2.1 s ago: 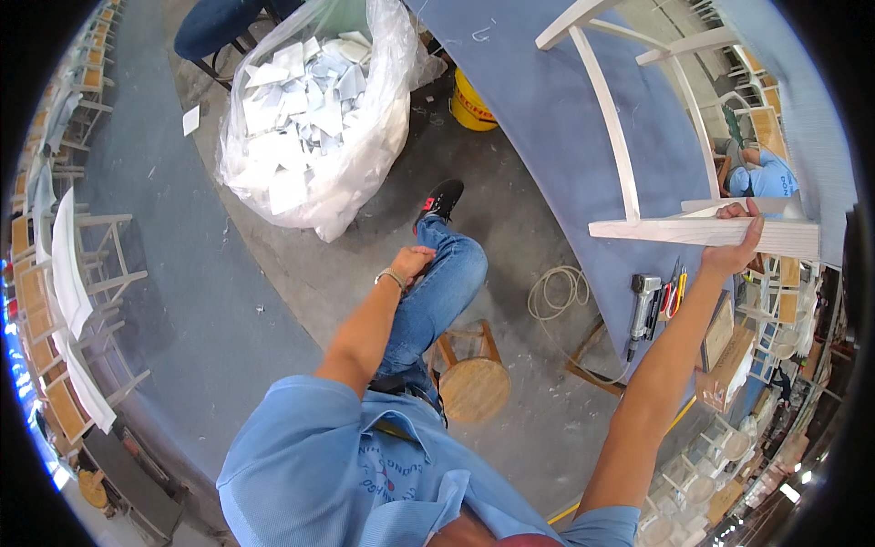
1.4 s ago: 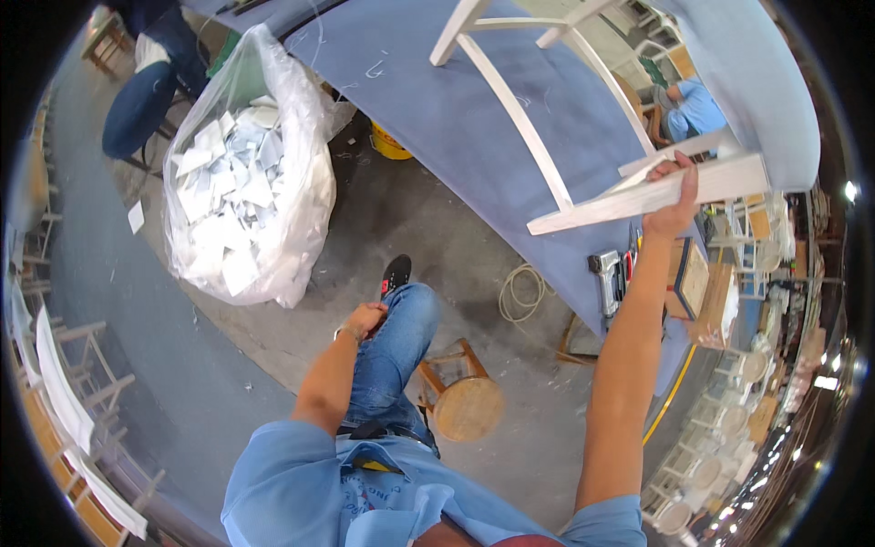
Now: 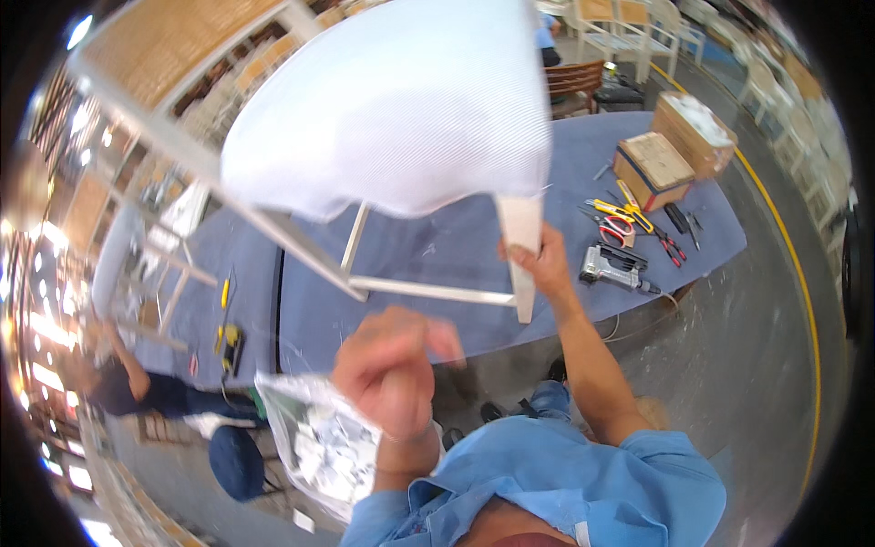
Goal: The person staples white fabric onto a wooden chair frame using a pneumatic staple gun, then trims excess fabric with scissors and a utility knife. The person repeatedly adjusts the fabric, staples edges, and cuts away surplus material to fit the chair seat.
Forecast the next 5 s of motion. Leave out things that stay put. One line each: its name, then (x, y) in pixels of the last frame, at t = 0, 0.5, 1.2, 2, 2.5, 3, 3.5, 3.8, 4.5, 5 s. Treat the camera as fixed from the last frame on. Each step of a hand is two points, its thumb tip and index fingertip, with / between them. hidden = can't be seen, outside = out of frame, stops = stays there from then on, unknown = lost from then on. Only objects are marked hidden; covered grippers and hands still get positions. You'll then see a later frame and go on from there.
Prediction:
wooden chair with padded seat: (369, 157) (378, 116) (399, 130) (417, 95) (385, 116) (365, 161) (364, 140) (367, 128) (381, 126) (373, 128)
white seat fabric: (396, 116) (398, 112) (393, 88) (473, 86) (448, 101) (404, 109) (395, 96) (406, 100) (405, 97) (399, 98)
left hand: (404, 369)/(418, 337) (536, 270)/(484, 255) (334, 258)/(321, 265) (489, 34)/(464, 22) (489, 32)/(466, 19) (454, 224)/(448, 207) (532, 180)/(511, 142) (510, 168)/(483, 135) (520, 163)/(474, 121) (523, 168)/(468, 125)
right hand: (506, 252)/(507, 225) (547, 83)/(538, 92) (538, 95)/(514, 97) (607, 191)/(553, 184) (552, 201)/(515, 225) (543, 192)/(508, 228) (557, 191)/(526, 217) (525, 225)/(489, 244) (531, 219)/(502, 235) (528, 218)/(506, 244)

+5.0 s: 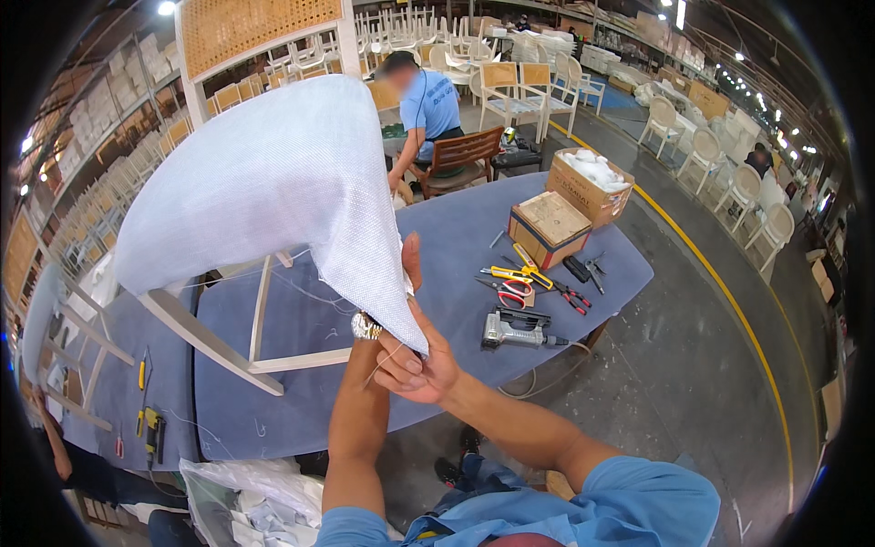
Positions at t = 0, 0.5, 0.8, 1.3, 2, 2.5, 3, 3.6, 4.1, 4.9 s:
wooden chair with padded seat: (267, 219) (266, 219) (267, 221) (252, 220) (264, 229) (266, 209) (269, 216) (290, 224) (294, 228) (280, 230)
white seat fabric: (287, 191) (286, 194) (286, 195) (275, 189) (250, 212) (268, 202) (270, 210) (304, 231) (307, 227) (292, 228)
left hand: (408, 251)/(356, 212) (418, 249)/(358, 207) (426, 250)/(363, 207) (455, 256)/(381, 223) (341, 280)/(371, 229) (393, 246)/(354, 237) (391, 255)/(348, 248) (434, 227)/(388, 215) (406, 208)/(366, 210) (406, 199)/(375, 188)
right hand: (412, 301)/(390, 329) (423, 301)/(388, 312) (413, 313)/(394, 333) (476, 286)/(472, 309) (292, 229)/(243, 172) (279, 135)/(249, 134) (296, 222)/(252, 185) (284, 208)/(246, 182) (282, 201)/(246, 185) (279, 201)/(247, 185)

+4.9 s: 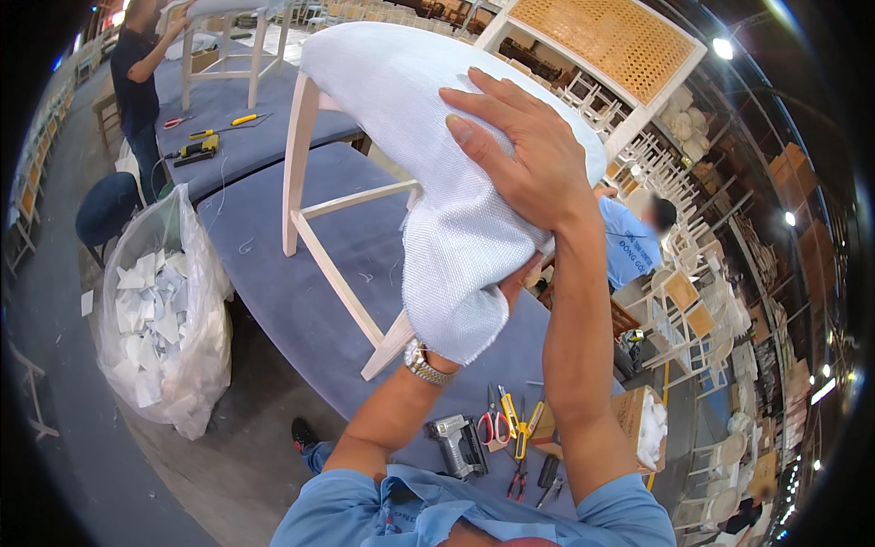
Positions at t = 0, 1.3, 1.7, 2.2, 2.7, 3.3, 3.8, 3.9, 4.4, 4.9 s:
wooden chair with padded seat: (431, 157) (450, 138) (458, 161) (456, 151) (439, 148) (447, 153) (470, 160) (475, 156) (509, 166) (488, 187)
white seat fabric: (437, 164) (453, 133) (457, 173) (476, 146) (458, 161) (440, 194) (465, 167) (468, 167) (527, 133) (498, 147)
left hand: (533, 264)/(525, 225) (507, 280)/(491, 232) (468, 267)/(447, 226) (478, 263)/(449, 225) (475, 266)/(453, 231) (447, 266)/(432, 234) (450, 259)/(435, 226) (447, 254)/(433, 220) (432, 226)/(433, 201) (433, 204)/(436, 188)
right hand: (455, 132)/(452, 99) (452, 152)/(448, 75) (437, 207)/(448, 129) (591, 191)/(584, 138) (433, 131)/(430, 64) (445, 203)/(450, 156) (488, 216)/(513, 133) (487, 231)/(505, 139) (489, 210)/(507, 136) (468, 402)/(491, 378)

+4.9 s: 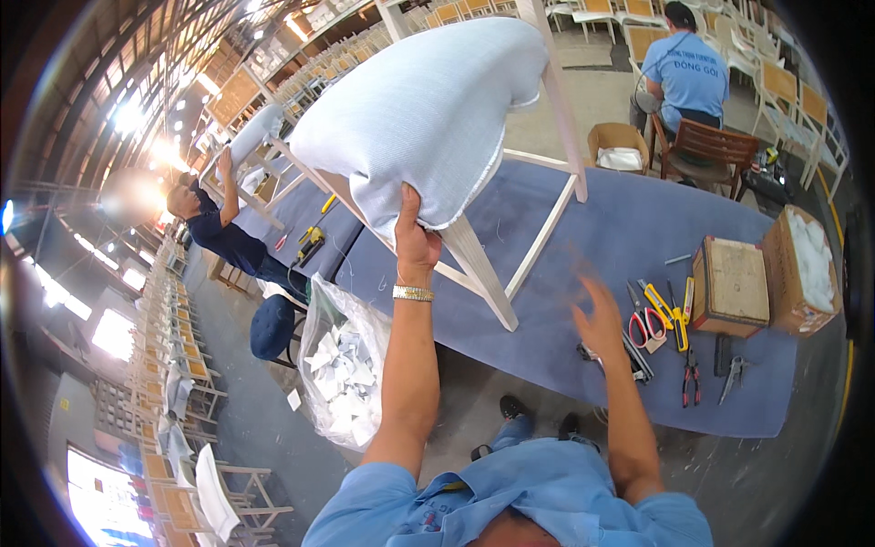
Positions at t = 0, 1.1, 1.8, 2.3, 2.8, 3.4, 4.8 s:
wooden chair with padded seat: (437, 144) (375, 166) (381, 167) (372, 158) (368, 171) (373, 172) (419, 143)
white seat fabric: (417, 116) (376, 137) (381, 137) (379, 130) (367, 144) (373, 149) (415, 118)
silver pneumatic staple gun: (618, 358) (434, 256) (424, 237) (426, 249) (416, 247) (432, 255) (581, 344)
left hand: (403, 188)/(412, 173) (438, 183)/(461, 166) (449, 183)/(466, 166) (446, 185)/(459, 155) (443, 191)/(454, 169) (447, 196)/(464, 179) (423, 213)/(416, 191)
right hand: (570, 311)/(579, 279) (463, 277)/(431, 228) (458, 253)/(424, 209) (459, 261)/(437, 228) (451, 249)/(429, 225) (463, 276)/(440, 226) (527, 277)/(535, 265)

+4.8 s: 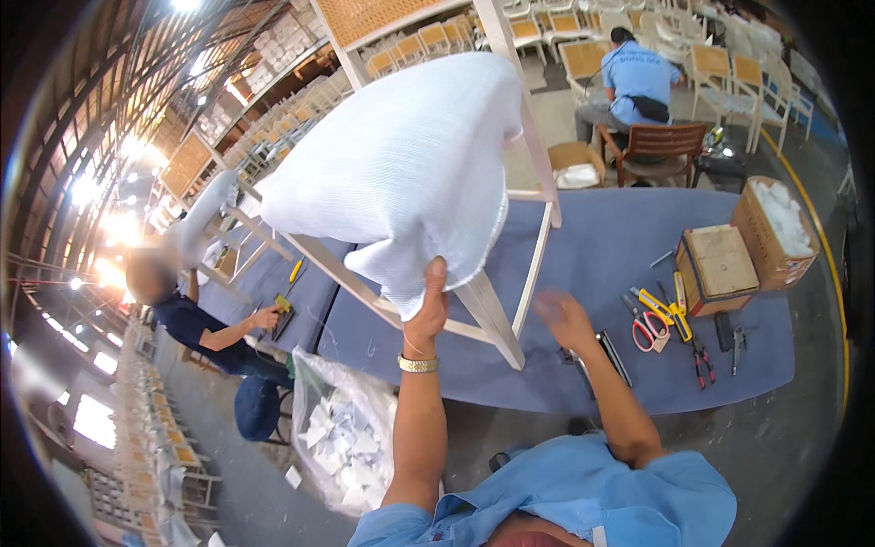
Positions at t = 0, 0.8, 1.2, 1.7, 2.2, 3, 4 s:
wooden chair with padded seat: (417, 185) (436, 195) (442, 202) (438, 196) (432, 188) (441, 198) (438, 171)
white seat fabric: (410, 157) (420, 174) (420, 185) (414, 173) (413, 169) (421, 183) (422, 156)
silver pneumatic staple gun: (602, 364) (602, 364) (597, 357) (601, 341) (537, 260) (558, 300) (614, 315)
left hand: (436, 263)/(418, 239) (432, 244)/(412, 233) (447, 248)/(416, 237) (451, 265)/(421, 254) (426, 274)/(436, 256) (416, 273)/(409, 250) (465, 235)/(452, 238)
right hand: (538, 309)/(542, 295) (469, 230)/(463, 239) (586, 378)/(589, 351) (597, 350)/(599, 325) (531, 308)/(524, 281) (553, 330)/(549, 308) (473, 243)/(461, 255)

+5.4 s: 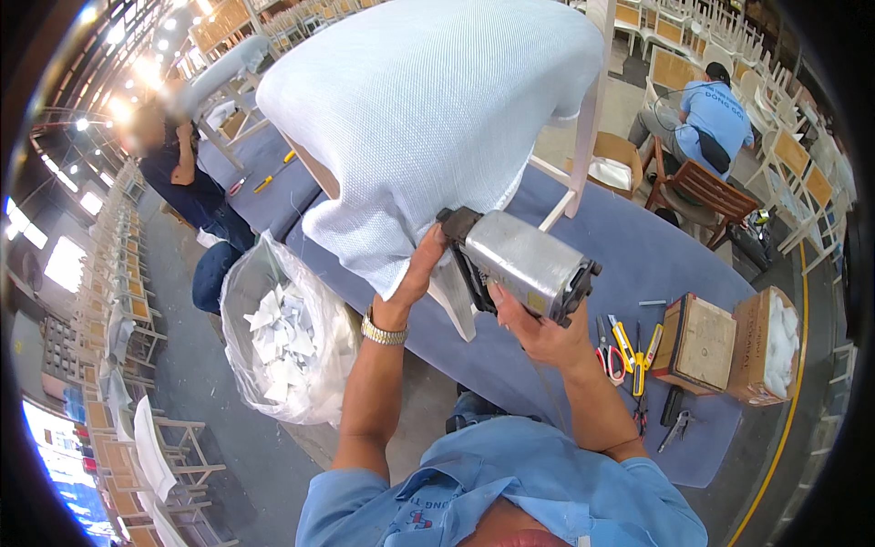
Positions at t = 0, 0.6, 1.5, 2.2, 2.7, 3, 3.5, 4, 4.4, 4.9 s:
wooden chair with padded seat: (437, 137) (441, 140) (447, 159) (437, 160) (431, 146) (441, 137) (446, 136) (411, 114) (398, 118) (403, 123)
white seat fabric: (424, 109) (426, 113) (414, 125) (415, 145) (414, 134) (423, 124) (427, 107) (417, 102) (411, 96) (421, 105)
silver pneumatic staple gun: (520, 263) (504, 247) (531, 372) stops
red and white handled scissors: (607, 357) (607, 357) (598, 357) (521, 303) (516, 285) (524, 290) (582, 343) (547, 337) stops
left hand: (440, 236)/(455, 213) (380, 215)/(392, 188) (391, 214)/(385, 199) (431, 229)/(383, 202) (428, 234)/(408, 216) (421, 235)/(403, 212) (454, 192)/(488, 200) (475, 153)/(534, 181) (472, 175)/(502, 196) (475, 193)/(511, 208)
right hand: (493, 305)/(496, 276) (483, 296)/(486, 272) (597, 369)/(611, 351) (465, 336)/(466, 282) (453, 308)/(462, 265) (466, 308)/(477, 271) (572, 351)/(585, 331) (527, 368)/(542, 357) (592, 322)/(622, 272) (541, 82)/(552, 74)

